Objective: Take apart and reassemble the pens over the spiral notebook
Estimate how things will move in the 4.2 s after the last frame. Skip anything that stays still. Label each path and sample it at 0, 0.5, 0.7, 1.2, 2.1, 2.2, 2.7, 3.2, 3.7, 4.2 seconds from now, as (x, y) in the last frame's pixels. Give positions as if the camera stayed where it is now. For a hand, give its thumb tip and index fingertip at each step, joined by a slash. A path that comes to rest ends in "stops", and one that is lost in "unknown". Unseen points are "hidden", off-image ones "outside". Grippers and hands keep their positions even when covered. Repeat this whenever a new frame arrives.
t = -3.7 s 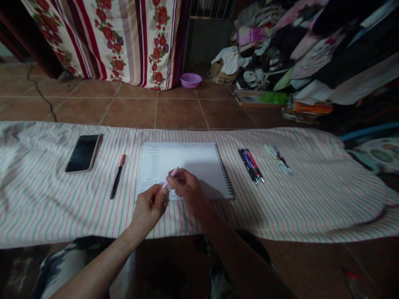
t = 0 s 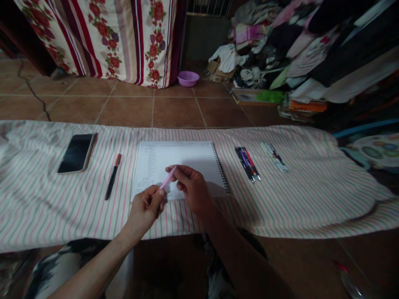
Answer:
pink pen grip barrel: (170, 177) (170, 177) (168, 180) (169, 179) (170, 177) (169, 179) (177, 172) (181, 170) (183, 170) (187, 166)
left hand: (164, 191)/(164, 200) (165, 190)/(165, 200) (165, 190)/(164, 201) (164, 191)/(164, 201) (164, 191)/(163, 201) (165, 191)/(163, 202) (166, 193)/(166, 199) (166, 194)/(170, 189) stops
right hand: (174, 169)/(169, 169) (176, 169)/(170, 169) (173, 169)/(171, 170) (174, 169)/(171, 169) (175, 168)/(171, 169) (174, 169)/(173, 172) (182, 164)/(179, 164) (186, 162)/(184, 161) (189, 160)/(187, 160) (193, 158)/(191, 158)

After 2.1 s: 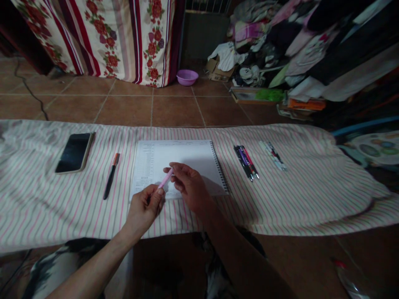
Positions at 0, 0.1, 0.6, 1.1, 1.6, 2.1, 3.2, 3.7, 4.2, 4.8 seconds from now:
pink pen body with white refill: (159, 189) (159, 189) (162, 188) (163, 188) (164, 189) (165, 190) (164, 184) (166, 179) stops
pink pen grip barrel: (168, 176) (167, 178) (176, 171) (179, 168) (182, 168) (186, 165) (202, 166) (202, 168) (207, 167) (208, 165)
left hand: (163, 190)/(162, 200) (163, 190)/(162, 201) (165, 192)/(165, 198) (165, 193)/(168, 188) (166, 193)/(169, 189) (166, 194)/(169, 188) (167, 187)/(166, 186) (169, 184)/(168, 182) (169, 183)/(168, 182) (166, 183)/(166, 179)
right hand: (174, 167)/(169, 167) (172, 168)/(171, 171) (180, 163)/(178, 162) (184, 161)/(182, 160) (188, 159)/(185, 158) (192, 157)/(190, 157) (205, 157)/(203, 159) (203, 162)/(203, 158) (202, 162)/(198, 157) (185, 177)/(182, 179)

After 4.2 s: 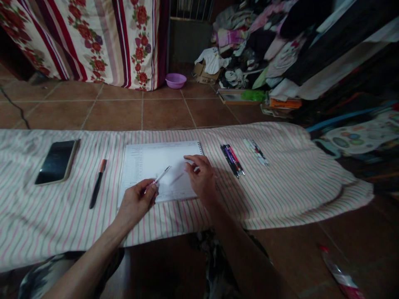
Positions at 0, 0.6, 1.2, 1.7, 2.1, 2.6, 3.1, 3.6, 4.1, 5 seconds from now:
pink pen body with white refill: (155, 182) (155, 180) (156, 182) (154, 182) (155, 183) (154, 185) (154, 185) (155, 183) (154, 185) (148, 186)
left hand: (157, 186)/(158, 184) (155, 186)/(155, 182) (154, 188)/(152, 184) (152, 189)/(150, 184) (152, 190)/(151, 185) (151, 191)/(151, 186) (150, 191)/(150, 186) (152, 192)/(155, 184) (152, 190)/(150, 188) (146, 192)/(145, 188)
right hand: (188, 163)/(185, 158) (174, 178)/(171, 181) (176, 177)/(173, 175) (174, 178)/(168, 172) (172, 179)/(164, 174) (171, 178)/(165, 177) (172, 176)/(167, 176) (170, 178)/(165, 178) (170, 178)/(166, 178) (168, 176)/(162, 171)

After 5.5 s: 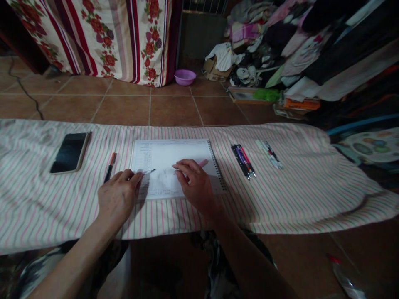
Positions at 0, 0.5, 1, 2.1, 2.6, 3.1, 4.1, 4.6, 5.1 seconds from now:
pink pen body with white refill: (145, 173) (147, 171) (147, 174) (150, 173) (158, 179) (152, 181) (149, 183) stops
left hand: (140, 179)/(140, 176) (141, 176)/(140, 179) (140, 179)/(141, 183) (146, 177)/(146, 174) (157, 182)/(157, 180) (151, 184)/(149, 180) (144, 187)/(146, 181) (147, 188)/(148, 181) (149, 188)/(151, 181)
right hand: (178, 170)/(173, 167) (183, 171)/(177, 167) (184, 171)/(177, 168) (187, 166)/(182, 161) (162, 179)/(158, 176) (167, 176)/(164, 177) (168, 176)/(164, 177) (165, 178)/(161, 178) (164, 177)/(160, 179)

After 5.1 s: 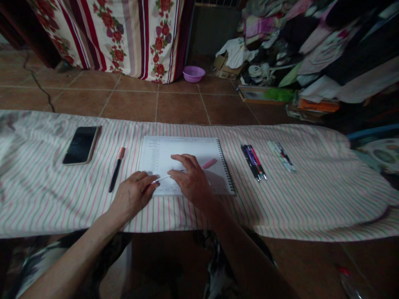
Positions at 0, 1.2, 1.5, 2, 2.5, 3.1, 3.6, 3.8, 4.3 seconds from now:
pink pen body with white refill: (158, 179) (161, 181) (162, 181) (164, 179) (151, 171) (151, 174) (162, 172) stops
left hand: (157, 184)/(158, 178) (161, 184)/(161, 181) (164, 185)/(163, 182) (167, 183)/(165, 178) (156, 166)/(156, 170) (156, 168)/(155, 172) (167, 175)/(164, 179) (168, 176)/(164, 180) (170, 178)/(164, 181)
right hand: (172, 175)/(168, 175) (169, 180)/(166, 181) (168, 179)/(167, 181) (169, 177)/(166, 173) (176, 173)/(173, 162) (195, 164)/(190, 156) (188, 172)/(184, 168) stops

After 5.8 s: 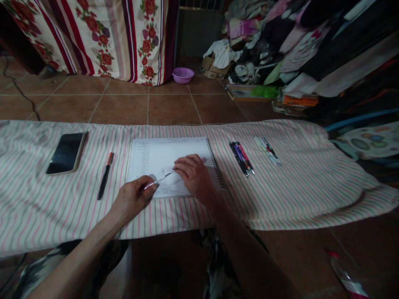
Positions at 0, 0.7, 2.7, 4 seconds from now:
pink pen body with white refill: (153, 184) (154, 183) (153, 180) (148, 178)
left hand: (157, 187)/(154, 189) (156, 186)/(153, 189) (155, 182)/(151, 185) (152, 181)/(148, 180)
right hand: (175, 169)/(172, 170) (172, 172)/(170, 173) (180, 157)/(184, 156) (182, 156)/(182, 156)

